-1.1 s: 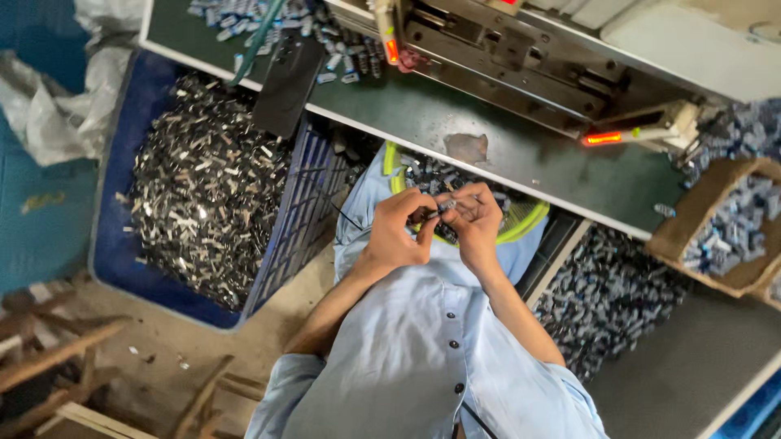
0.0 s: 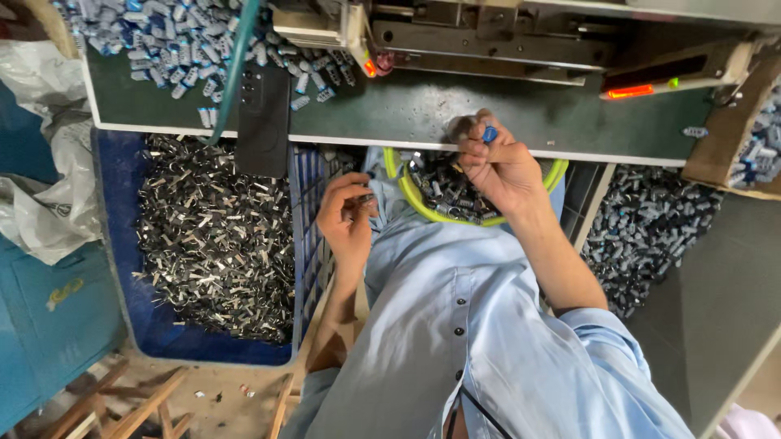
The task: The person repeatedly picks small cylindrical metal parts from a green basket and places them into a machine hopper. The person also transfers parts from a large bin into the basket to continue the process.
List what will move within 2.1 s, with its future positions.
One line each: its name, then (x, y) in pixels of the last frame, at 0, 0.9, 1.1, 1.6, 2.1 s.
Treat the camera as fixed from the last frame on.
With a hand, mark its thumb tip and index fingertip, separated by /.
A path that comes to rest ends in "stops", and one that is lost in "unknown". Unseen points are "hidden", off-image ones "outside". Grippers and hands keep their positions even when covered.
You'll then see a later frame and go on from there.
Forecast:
small grey ribbed part with metal clip: hidden hidden (462, 184) (432, 188) (445, 196)
left hand: (372, 196)/(369, 189) (390, 198)/(391, 193) (415, 212)/(413, 205) (427, 190)/(421, 179) (423, 201)/(429, 195)
right hand: (482, 148)/(486, 121) (492, 145)/(486, 131) (438, 180)/(438, 166) (454, 188)/(443, 178) (452, 191)/(463, 182)

